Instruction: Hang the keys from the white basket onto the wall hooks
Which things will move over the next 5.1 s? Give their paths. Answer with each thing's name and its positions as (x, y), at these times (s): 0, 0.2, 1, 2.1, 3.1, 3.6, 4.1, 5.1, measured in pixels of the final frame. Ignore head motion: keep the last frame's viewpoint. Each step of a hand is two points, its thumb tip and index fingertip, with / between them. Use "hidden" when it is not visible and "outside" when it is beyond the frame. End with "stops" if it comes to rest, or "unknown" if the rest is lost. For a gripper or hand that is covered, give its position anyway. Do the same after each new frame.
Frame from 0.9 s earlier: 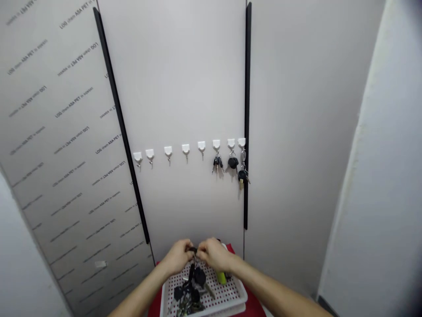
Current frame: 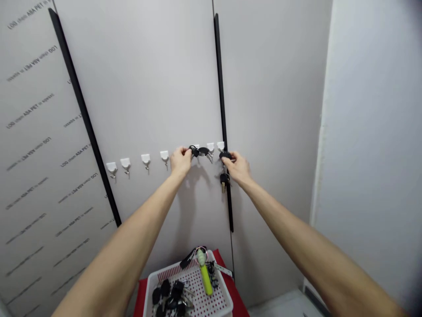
large black-headed keys on ring: (226, 156) (218, 178) (217, 157) (221, 168) hidden hidden hidden hidden
black and brass keys on metal clip: (224, 179) (224, 179) (220, 168) (224, 174) hidden hidden hidden hidden
black and silver keys on ring: (199, 152) (199, 156) (194, 148) hidden (205, 165) (173, 145) (161, 282) hidden
right hand: (223, 158)/(223, 156) (217, 181)/(217, 176) (216, 160)/(215, 159) (223, 170)/(221, 168) (177, 291)/(176, 275) (202, 169)/(198, 161) (186, 248)/(183, 241) (178, 204)/(179, 229)

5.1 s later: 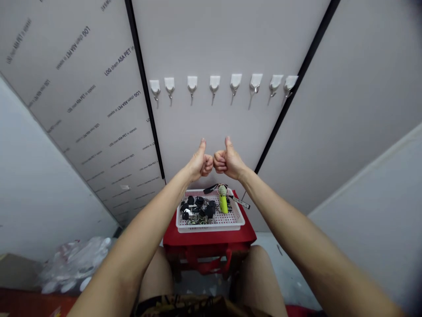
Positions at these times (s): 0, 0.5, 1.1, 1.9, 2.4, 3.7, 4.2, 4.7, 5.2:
large black-headed keys on ring: hidden hidden (206, 205) (215, 195) (245, 170) (281, 110) stops
black and brass keys on metal clip: hidden hidden hidden hidden hidden hidden (210, 201) (215, 189) (222, 183)
left hand: (203, 140)/(210, 163) (209, 209)/(208, 206) (204, 203)/(203, 201) (220, 186)/(218, 180) (247, 161)/(251, 157) (204, 207)/(206, 204) (206, 202)/(210, 200) (216, 183)/(215, 182) (224, 177)/(225, 172)
right hand: (228, 137)/(225, 159) (217, 207)/(213, 207) (214, 207)/(206, 204) (222, 190)/(223, 196) (254, 161)/(254, 163) (217, 202)/(213, 201) (217, 196)/(216, 199) (221, 177)/(218, 176) (234, 171)/(233, 175)

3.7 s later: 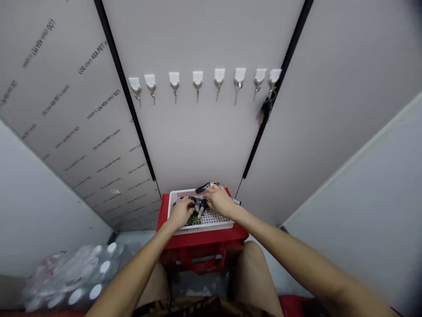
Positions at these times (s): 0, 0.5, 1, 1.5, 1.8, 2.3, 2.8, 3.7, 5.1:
black and brass keys on metal clip: hidden (202, 200) (206, 188) (212, 183) (236, 152) (249, 118) (249, 123) (251, 114) (251, 114)
black keys on metal clip: hidden hidden hidden hidden hidden hidden hidden (187, 207) (237, 134)
left hand: (194, 208)/(197, 204) (197, 202)/(200, 201) (204, 183)/(203, 182) (211, 176)/(212, 171) (248, 135)/(249, 136) (255, 105)/(256, 99) (252, 112)/(254, 105) (183, 205)/(188, 197) (240, 110)/(238, 110)
right hand: (208, 201)/(204, 201) (207, 196)/(207, 199) (209, 176)/(207, 175) (221, 170)/(221, 174) (250, 124)/(249, 128) (266, 83)/(264, 81) (264, 81)/(257, 87) (191, 202)/(192, 202) (238, 117)/(232, 122)

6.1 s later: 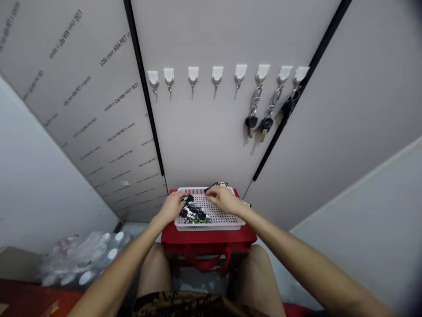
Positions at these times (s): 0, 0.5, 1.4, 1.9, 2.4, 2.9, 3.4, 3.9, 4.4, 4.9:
keys with round green-black ornament: (200, 218) (200, 218) (211, 183) (236, 107) (230, 115) stops
pair of black oval-headed keys: hidden hidden hidden hidden hidden hidden (193, 204) (206, 176) (213, 98) (214, 106)
left hand: (185, 202)/(190, 197) (189, 208)/(191, 201) (216, 170)/(218, 172) (237, 98)/(243, 92) (206, 152)/(210, 145) (180, 202)/(187, 195) (183, 203)/(188, 193) (202, 172)/(204, 169) (207, 99)/(210, 90) (195, 151)/(196, 141)
right hand: (211, 198)/(208, 198) (205, 208)/(202, 209) (224, 174)/(221, 173) (247, 85)/(245, 89) (242, 119)/(240, 113) (190, 199)/(190, 199) (194, 200)/(189, 196) (204, 166)/(203, 167) (220, 84)/(218, 86) (220, 138)/(216, 132)

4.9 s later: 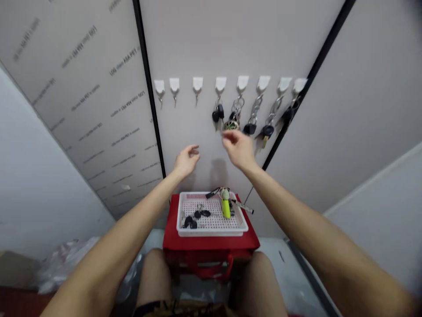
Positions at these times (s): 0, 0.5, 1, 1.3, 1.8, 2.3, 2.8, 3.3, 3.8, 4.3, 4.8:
black and silver keys on ring: (202, 212) (198, 215) (200, 169) (194, 114) stops
small bunch of black-headed keys: (190, 223) (190, 223) (190, 223) (190, 223) (190, 223) (188, 224) (190, 216) (188, 194) (180, 140) (172, 107) (174, 112)
left hand: (198, 158)/(199, 148) (192, 212)/(199, 206) (200, 170)/(202, 167) (192, 117)/(192, 111) (190, 130)/(184, 120) (184, 211)/(188, 203) (182, 210)/(185, 202) (189, 199)/(190, 192) (174, 146)/(179, 140) (164, 112)/(169, 102) (183, 170)/(186, 163)
right hand: (222, 146)/(218, 141) (203, 210)/(203, 214) (202, 158)/(202, 160) (200, 102)/(200, 100) (200, 110)/(198, 104) (195, 226)/(191, 222) (189, 215)/(188, 213) (195, 193)/(188, 195) (186, 135)/(184, 138) (175, 100)/(171, 99) (223, 177)/(219, 177)

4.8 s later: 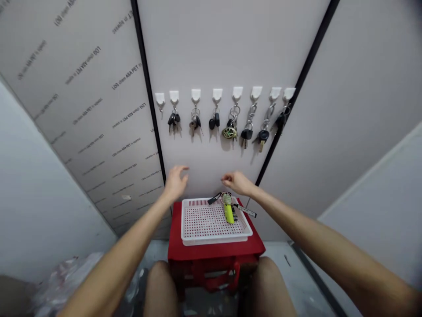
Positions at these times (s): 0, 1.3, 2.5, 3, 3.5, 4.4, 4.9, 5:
key bunch with lime tag and black strap: (228, 208) (218, 199) (160, 148) (160, 153) (168, 155) (164, 149) (164, 154) (162, 151)
left hand: (186, 175)/(188, 168) (202, 165)/(202, 162) (152, 102)/(156, 100) (155, 110)/(158, 106) (174, 149)/(167, 133) (203, 149)/(190, 123) (165, 124)/(166, 127) (159, 117)/(163, 125)
right hand: (225, 180)/(221, 180) (206, 175)/(208, 179) (159, 117)/(164, 116) (159, 121)/(163, 121) (185, 154)/(182, 141) (204, 144)/(211, 116) (172, 119)/(176, 108) (174, 116)/(175, 111)

